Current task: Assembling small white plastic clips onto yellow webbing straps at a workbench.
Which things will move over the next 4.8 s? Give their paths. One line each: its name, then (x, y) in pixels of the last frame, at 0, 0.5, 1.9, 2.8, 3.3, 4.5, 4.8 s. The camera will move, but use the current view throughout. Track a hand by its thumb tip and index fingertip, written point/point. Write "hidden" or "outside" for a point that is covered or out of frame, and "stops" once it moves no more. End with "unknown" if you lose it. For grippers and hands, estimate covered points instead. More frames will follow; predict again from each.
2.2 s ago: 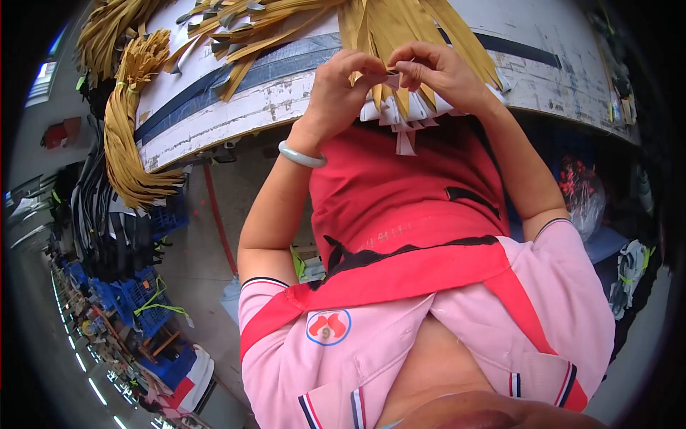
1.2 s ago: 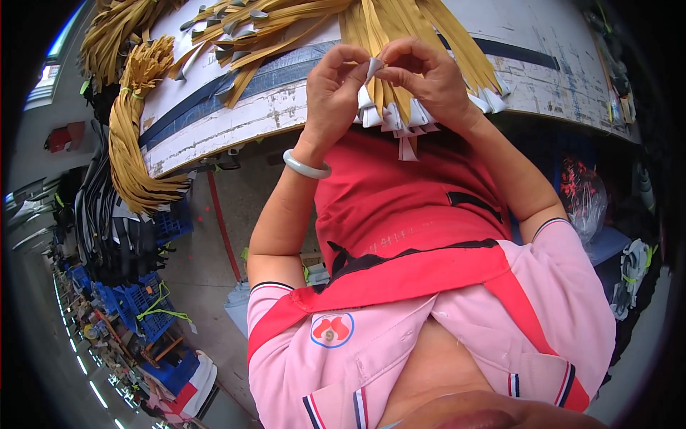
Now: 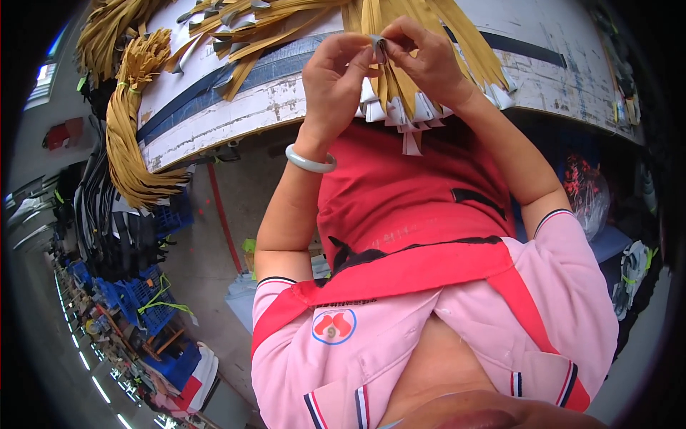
yellow strap with white tip: hidden hidden (359, 69) (360, 52) (356, 51) (362, 52) hidden
left hand: (374, 54)/(370, 43) (367, 67)/(369, 66) (363, 93)/(359, 86) (355, 67)/(357, 59) (349, 65)/(352, 56) (365, 69)/(364, 69) (236, 52)/(233, 53)
right hand: (384, 46)/(388, 39) (381, 57)/(382, 64) (383, 77)/(381, 71) (371, 65)/(367, 54) (361, 67)/(361, 62) (371, 59)/(371, 62) (401, 35)/(400, 48)

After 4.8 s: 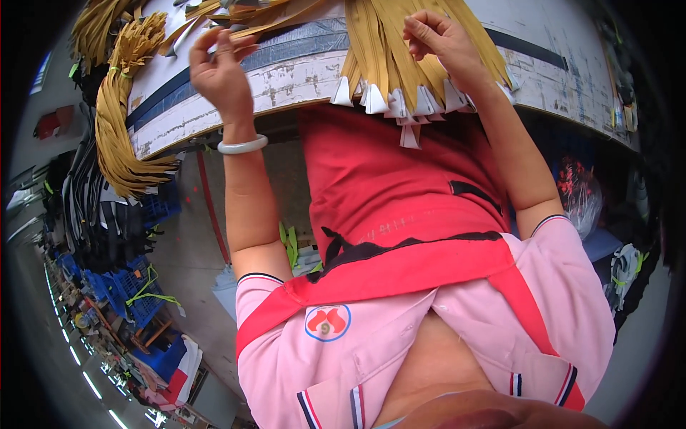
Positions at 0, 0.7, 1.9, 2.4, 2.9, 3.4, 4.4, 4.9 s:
yellow strap with white tip: hidden (377, 80) (375, 54) (377, 46) (377, 63) (280, 15) hidden hidden
left hand: (233, 32)/(230, 33) (362, 109)/(369, 103) (370, 69)/(364, 59) (371, 58)/(366, 41) (369, 75)/(362, 74) (370, 89)/(366, 83) (359, 102)/(360, 95) (362, 85)/(357, 80)
right hand: (405, 24)/(404, 37) (396, 91)/(399, 89) (380, 59)/(385, 59) (385, 44)/(382, 39) (396, 52)/(400, 60) (321, 19)/(313, 1) (400, 94)/(393, 90) (372, 71)/(369, 67)

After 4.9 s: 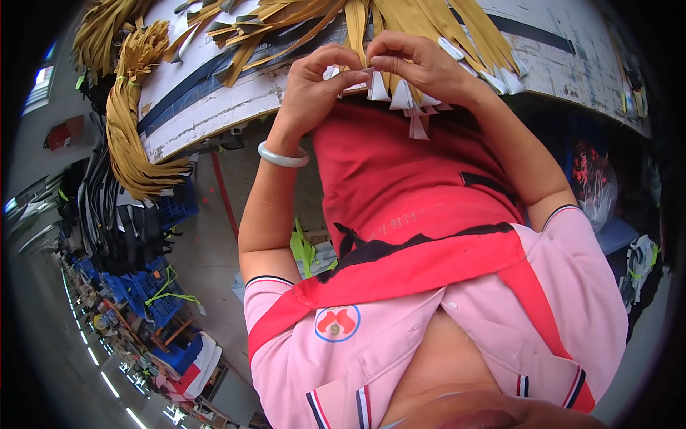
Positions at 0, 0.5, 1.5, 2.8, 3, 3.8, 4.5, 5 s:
yellow strap with white tip: (359, 48) (359, 42) (335, 36) hidden hidden hidden hidden hidden
yellow strap with white tip: hidden hidden hidden (338, 55) (346, 55) (359, 47) (355, 48) (369, 35)
left hand: (365, 78)/(361, 74) (352, 60)/(350, 49) (328, 52)/(319, 56) (351, 86)/(348, 79) (347, 85)/(350, 81) (355, 64)/(354, 54) (343, 58)/(345, 48) (335, 60)/(335, 59)
right hand: (375, 64)/(371, 60) (368, 53)/(370, 53) (371, 35)/(381, 50) (366, 82)/(372, 83) (367, 71)/(366, 69) (367, 63)/(367, 60) (359, 43)/(358, 44) (387, 32)/(394, 42)

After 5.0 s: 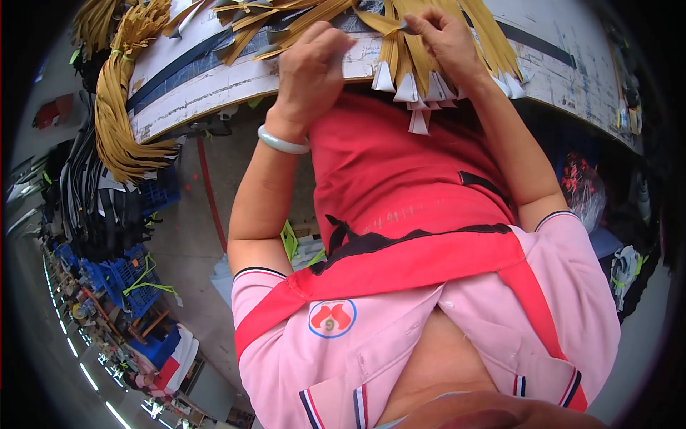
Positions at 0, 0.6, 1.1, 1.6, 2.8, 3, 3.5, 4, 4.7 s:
yellow strap with white tip: hidden (394, 47) (383, 50) (370, 28) (371, 24) (376, 29) (367, 35) hidden hidden
left hand: (347, 44)/(349, 43) (357, 26)/(355, 20) (375, 80)/(385, 75) (370, 62)/(379, 60) (360, 35)/(363, 22) (364, 45)/(365, 38) (336, 45)/(334, 47) (336, 55)/(338, 47) (387, 109)/(387, 102)
right hand: (404, 24)/(408, 35) (324, 164)/(305, 156) (382, 153)/(371, 143) (402, 60)/(392, 56) (384, 20)/(382, 17) (379, 28)/(375, 28) (387, 23)/(393, 33) (428, 40)/(432, 45) (399, 96)/(399, 89)

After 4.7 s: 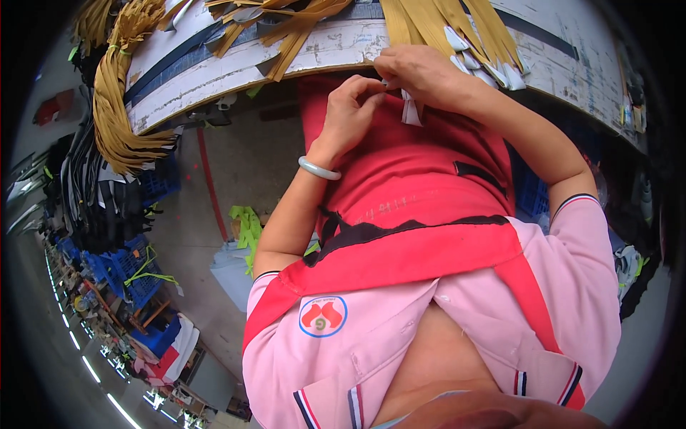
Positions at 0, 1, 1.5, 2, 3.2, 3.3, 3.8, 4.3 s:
yellow strap with white tip: (392, 48) (377, 36) (359, 25) (365, 21) hidden hidden hidden hidden
yellow strap with white tip: hidden hidden hidden hidden (407, 61) (401, 57) (387, 32) (377, 27)
left hand: (380, 96)/(380, 88) (371, 53)/(370, 45) (353, 35)/(348, 25) (355, 45)/(358, 43) (395, 90)/(401, 83) (399, 86)/(405, 76) (382, 48)/(385, 41) (372, 39)/(372, 31)
right hand: (391, 83)/(392, 75) (384, 53)/(383, 47) (361, 23)/(368, 21) (368, 30)/(369, 31) (427, 81)/(424, 73) (420, 77)/(420, 68) (395, 47)/(394, 45) (385, 42)/(391, 37)

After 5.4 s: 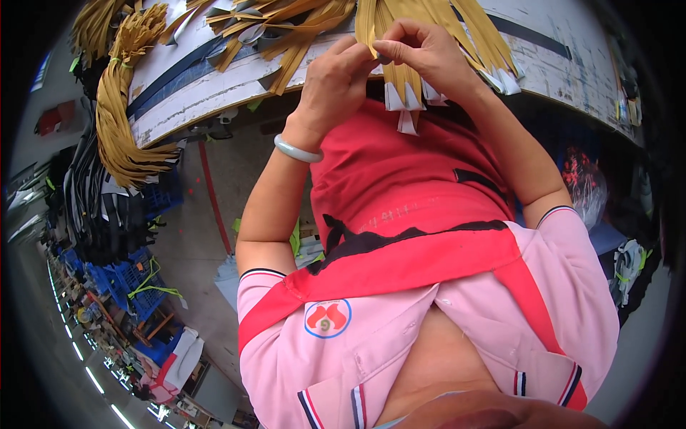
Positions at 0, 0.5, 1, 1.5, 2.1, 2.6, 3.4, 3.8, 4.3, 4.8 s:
yellow strap with white tip: hidden hidden (409, 58) (392, 56) (377, 47) (380, 46) hidden hidden hidden hidden
yellow strap with white tip: hidden hidden hidden hidden hidden hidden (389, 70) (387, 65) (369, 58) (363, 49)
left hand: (367, 62)/(369, 61) (220, 79)/(220, 76) (378, 92)/(384, 86) (391, 80)/(391, 70) (375, 63)/(370, 53) (374, 61)/(373, 46) (213, 64)/(211, 60) (382, 100)/(396, 92) (365, 78)/(367, 72) (358, 55)/(359, 46)
right hand: (381, 42)/(386, 50) (438, 35)/(443, 42) (427, 89)/(423, 83) (400, 66)/(406, 68) (387, 59)/(386, 58) (389, 43)/(381, 40) (424, 23)/(429, 32) (399, 62)/(406, 66) (386, 69)/(375, 62) (374, 61)/(369, 59)

